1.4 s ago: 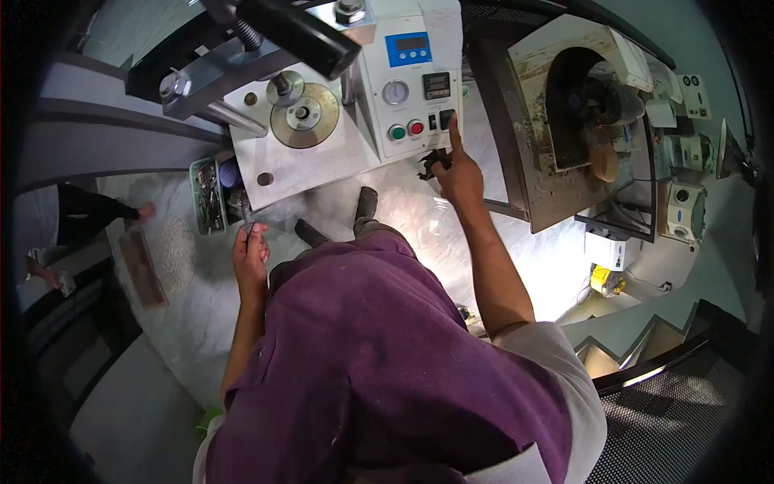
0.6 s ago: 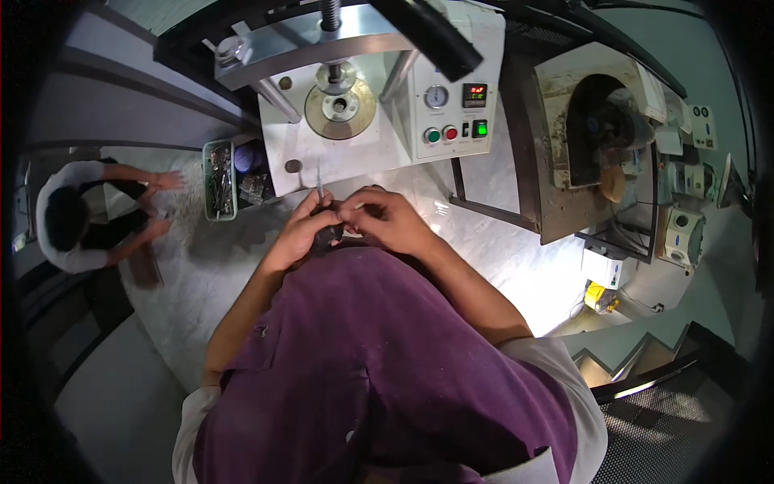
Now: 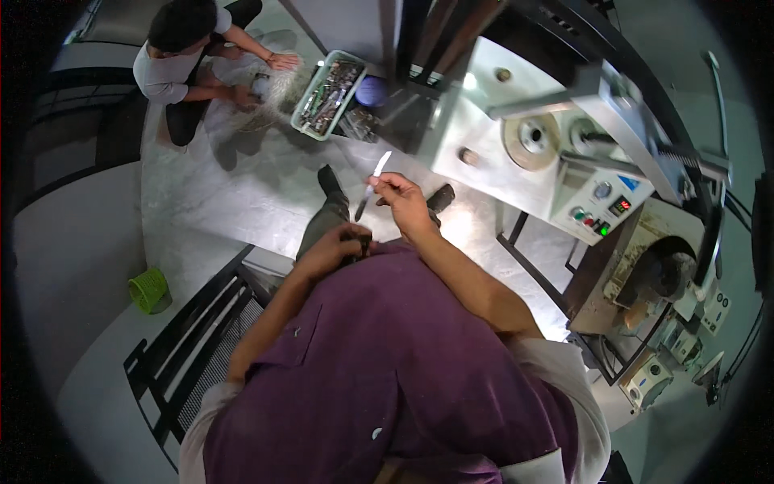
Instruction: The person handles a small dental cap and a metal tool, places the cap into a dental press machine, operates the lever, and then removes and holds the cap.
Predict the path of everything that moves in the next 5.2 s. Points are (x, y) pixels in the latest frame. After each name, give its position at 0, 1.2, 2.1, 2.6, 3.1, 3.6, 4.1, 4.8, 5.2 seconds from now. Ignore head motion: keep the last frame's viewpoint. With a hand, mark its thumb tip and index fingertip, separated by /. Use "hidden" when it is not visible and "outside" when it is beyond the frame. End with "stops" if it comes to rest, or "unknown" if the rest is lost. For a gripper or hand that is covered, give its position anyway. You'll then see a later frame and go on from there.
small black cloth: (360, 246) (220, 264) (222, 262) (247, 192) (436, 181) (480, 192) (480, 201) (479, 239) (486, 256)
thin metal scalpel: (373, 184) (357, 142) hidden hidden hidden hidden hidden hidden hidden
flat metal tool with dark handle: hidden hidden hidden (375, 130) (461, 201) (524, 217) (524, 222) (524, 240) (525, 241)
left hand: (358, 247)/(369, 230) (224, 261)/(224, 255) (222, 251)/(223, 247) (244, 170)/(254, 172) (434, 151)/(456, 136) (487, 166)/(496, 162) (511, 203)/(503, 201) (507, 232)/(507, 228) (499, 234)/(533, 223)
right hand: (374, 178)/(372, 178) (355, 143)/(364, 134) (326, 112)/(336, 120) (388, 162)/(370, 159) (472, 234)/(467, 214) (533, 238)/(540, 220) (537, 242)/(546, 227) (531, 261)/(547, 249) (533, 262)/(551, 252)

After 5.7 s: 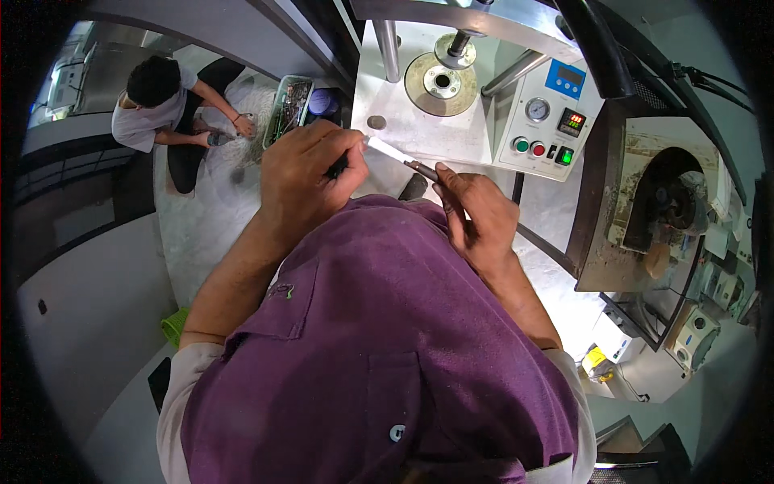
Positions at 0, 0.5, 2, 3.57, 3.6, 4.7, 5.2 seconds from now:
small black cloth: (337, 167) (318, 161) hidden (273, 227) (271, 228) (275, 212) (277, 186)
flat metal tool with dark handle: (411, 162) (409, 169) (429, 201) (464, 92) (469, 91) hidden (478, 97)
left hand: (349, 148)/(360, 134) (353, 147)/(356, 129) (316, 159)/(303, 183) (274, 204)/(281, 210) (273, 204)/(280, 211) (273, 203)/(281, 195) (274, 177)/(290, 170)
right hand: (444, 192)/(440, 168) (441, 187)/(434, 178) (460, 224)/(453, 223) (467, 81)/(470, 85) (476, 80)/(475, 87) (460, 78)/(465, 71) (500, 94)/(491, 101)

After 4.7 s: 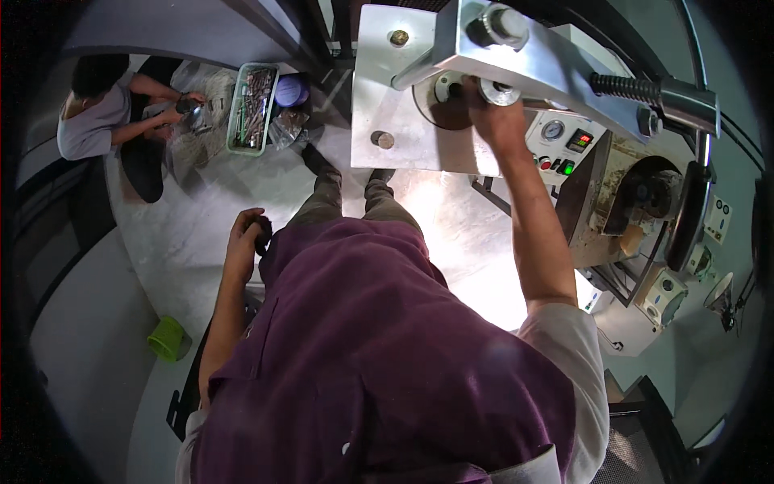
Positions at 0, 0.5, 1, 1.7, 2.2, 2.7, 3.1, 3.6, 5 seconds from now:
small black cloth: (262, 234) (263, 208) (259, 237) (264, 222) (390, 199) (231, 261) (218, 271) (219, 272) (228, 266)
flat metal tool with dark handle: hidden (494, 112) (493, 106) (462, 107) (398, 163) (213, 232) (203, 244) (207, 243) (220, 235)
left hand: (258, 224)/(264, 212) (257, 199)/(273, 187) (254, 225)/(266, 214) (258, 203)/(274, 194) (420, 201)/(424, 173) (219, 237)/(233, 248) (208, 249)/(220, 261) (210, 248)/(223, 263) (221, 240)/(232, 258)
right hand: (468, 80)/(471, 70) (520, 113)/(506, 115) (515, 106)/(499, 108) (486, 93)/(480, 95) (449, 181)/(422, 171) (255, 135)/(258, 144) (251, 121)/(262, 122) (261, 118)/(269, 115) (283, 136)/(285, 127)

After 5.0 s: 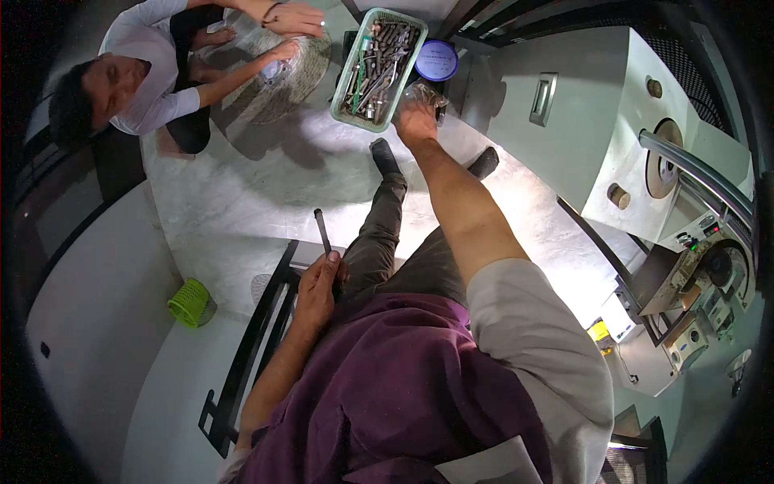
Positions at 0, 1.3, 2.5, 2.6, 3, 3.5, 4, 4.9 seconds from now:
flat metal tool with dark handle: (325, 240) (506, 268) (508, 276) (508, 274) (507, 276) (510, 272) (507, 277) (514, 281)
left hand: (331, 250)/(341, 273) (506, 283)/(487, 290) (508, 293)/(486, 295) (509, 291)/(485, 294) (507, 277)/(499, 304) (510, 289)/(492, 271) (507, 297)/(492, 272) (511, 296)/(503, 276)
right hand: (398, 112)/(400, 102) (550, 281)/(543, 265) (554, 286)/(548, 276) (554, 284)/(549, 274) (549, 274)/(530, 278) (551, 283)/(534, 293) (546, 267)/(534, 288) (555, 273)/(542, 284)

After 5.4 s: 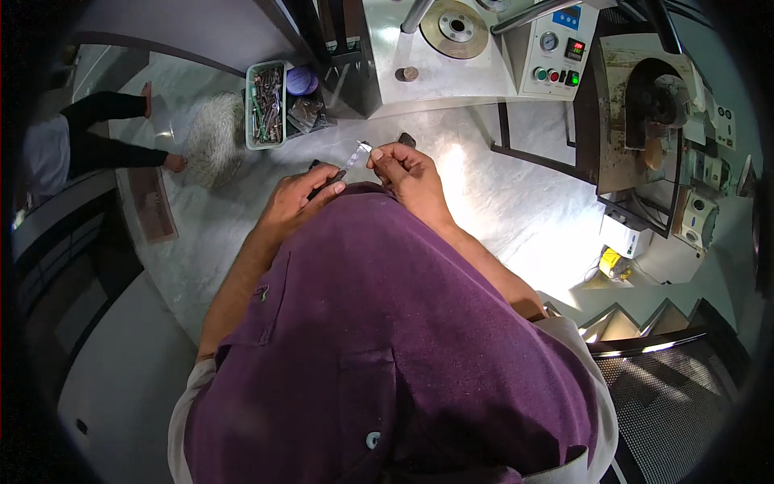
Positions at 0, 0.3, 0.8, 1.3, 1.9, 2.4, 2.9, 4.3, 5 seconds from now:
thin metal scalpel: (368, 148) (358, 152) (340, 161) (350, 151) (339, 162) (342, 160) (345, 158) (353, 166) (365, 145)
flat metal tool with dark handle: (342, 172) (313, 188) (319, 176) (327, 173) (318, 173) (325, 178) (323, 178) (329, 185) (335, 186)
left hand: (343, 183)/(338, 175) (308, 203)/(314, 204) (310, 181)/(323, 199) (318, 177)/(316, 203) (310, 180)/(321, 206) (314, 179)/(325, 211) (314, 179)/(325, 209) (317, 185)/(315, 213) (322, 188)/(316, 211)
right hand: (377, 151)/(370, 163) (454, 128)/(444, 134) (350, 160)/(355, 180) (357, 151)/(356, 171) (347, 163)/(350, 180) (356, 142)/(356, 161) (348, 160)/(363, 186) (359, 165)/(373, 185) (366, 145)/(376, 166)

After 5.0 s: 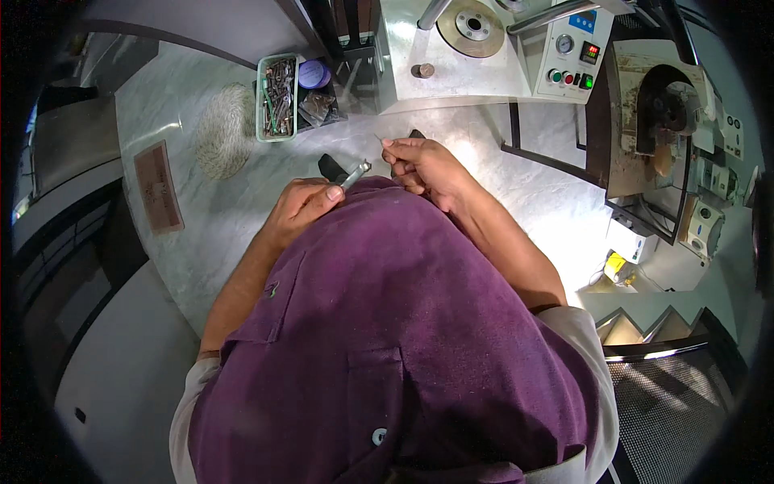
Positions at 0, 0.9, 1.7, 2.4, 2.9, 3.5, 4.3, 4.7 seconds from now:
thin metal scalpel: (381, 142) (379, 133) (386, 123) (353, 145) (362, 138) (374, 135) (392, 130) (376, 137)
flat metal tool with dark handle: (350, 181) (340, 170) (338, 171) (334, 169) (348, 159) (348, 174) (340, 173) (334, 167)
left hand: (337, 183)/(329, 205) (338, 174)/(332, 202) (330, 170)/(340, 193) (339, 172)/(333, 185) (347, 163)/(339, 183) (338, 172)/(338, 201) (336, 174)/(331, 198) (326, 168)/(329, 196)
right hand: (382, 141)/(391, 163) (367, 146)/(368, 139) (371, 147)/(372, 135) (360, 147)/(363, 175) (370, 142)/(370, 165) (404, 121)/(407, 130) (394, 130)/(388, 148) (357, 146)/(358, 145)

